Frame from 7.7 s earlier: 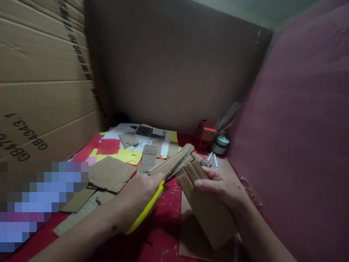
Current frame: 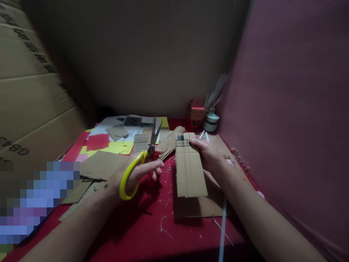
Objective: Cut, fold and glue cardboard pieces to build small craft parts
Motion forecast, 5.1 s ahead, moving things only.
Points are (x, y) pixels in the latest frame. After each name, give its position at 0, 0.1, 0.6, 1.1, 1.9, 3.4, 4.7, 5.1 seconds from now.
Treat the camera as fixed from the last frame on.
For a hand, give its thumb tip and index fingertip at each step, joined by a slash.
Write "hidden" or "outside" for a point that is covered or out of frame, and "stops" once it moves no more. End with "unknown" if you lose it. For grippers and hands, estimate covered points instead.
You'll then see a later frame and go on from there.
red and yellow handled scissors: (147, 155) (149, 156) (152, 159) (152, 157) (147, 152) (137, 155) stops
cardboard rectangle with black print: (189, 166) (187, 162) (185, 151) (178, 151) (181, 147) (177, 151) (163, 151) (163, 147)
left hand: (162, 161)/(163, 155) (165, 164)/(167, 154) (169, 168)/(167, 155) (165, 164)/(162, 152) (151, 156)/(145, 148) (172, 170)/(180, 163) (164, 166)/(165, 173) (162, 165)/(161, 174)
right hand: (189, 140)/(186, 142) (190, 139)/(187, 139) (194, 134)/(192, 132) (187, 138)/(185, 137) (179, 148)/(174, 149) (176, 148)/(176, 148) (170, 157)/(163, 152) (169, 166)/(163, 163)

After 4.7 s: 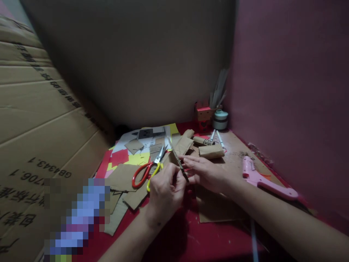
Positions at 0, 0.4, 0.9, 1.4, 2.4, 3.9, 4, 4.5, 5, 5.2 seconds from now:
cardboard rectangle with black print: (177, 158) (175, 154) (175, 155) (174, 156) (174, 156) (172, 158) (173, 156) (182, 154) stops
right hand: (184, 163)/(176, 158) (184, 172)/(178, 170) (186, 173)/(187, 181) (185, 174)/(187, 182) (187, 173)/(185, 179) (185, 173)/(188, 177) (184, 174)/(187, 177) (183, 173)/(186, 177) (184, 174)/(187, 179) (184, 175)/(188, 179)

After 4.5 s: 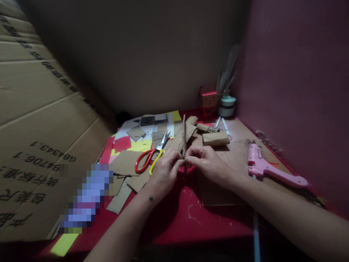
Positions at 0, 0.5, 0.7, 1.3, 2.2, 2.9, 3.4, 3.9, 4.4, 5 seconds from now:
cardboard rectangle with black print: (184, 140) (184, 139) (185, 138) (184, 140) (186, 135) (178, 141) (177, 140) (179, 140) (180, 140) (182, 139)

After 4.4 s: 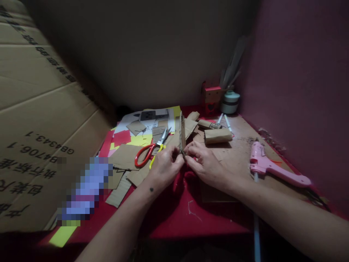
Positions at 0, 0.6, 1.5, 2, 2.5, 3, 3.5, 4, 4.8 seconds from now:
cardboard rectangle with black print: (182, 135) (184, 134) (194, 131) (194, 132) (196, 131) (196, 128) (197, 128) (198, 127) (200, 132)
left hand: (181, 156)/(181, 160) (181, 157)/(181, 163) (183, 156)/(186, 161) (184, 156)/(187, 157) (185, 155)/(189, 152) (184, 157)/(185, 161) (184, 156)/(185, 161) (182, 153)/(184, 161) (185, 156)/(188, 152)
right hand: (189, 156)/(187, 162) (192, 157)/(189, 162) (192, 154)/(195, 157) (192, 155)/(196, 158) (190, 152)/(191, 155) (193, 153)/(200, 158) (190, 151)/(189, 152) (192, 153)/(197, 160) (191, 152)/(182, 146)

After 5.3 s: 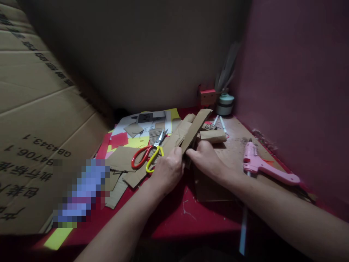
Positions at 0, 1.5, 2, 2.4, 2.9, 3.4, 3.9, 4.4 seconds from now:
cardboard rectangle with black print: (194, 132) (191, 140) (194, 139) (192, 141) (193, 141) (192, 143) (193, 137) (193, 143)
left hand: (181, 157)/(181, 159) (185, 151)/(187, 141) (187, 149)/(186, 149) (185, 146)/(187, 148) (188, 149)/(190, 144) (184, 142)/(187, 146) (186, 146)/(190, 137) (184, 144)/(188, 150)
right hand: (189, 149)/(184, 145) (191, 150)/(193, 153) (194, 146)/(195, 147) unknown

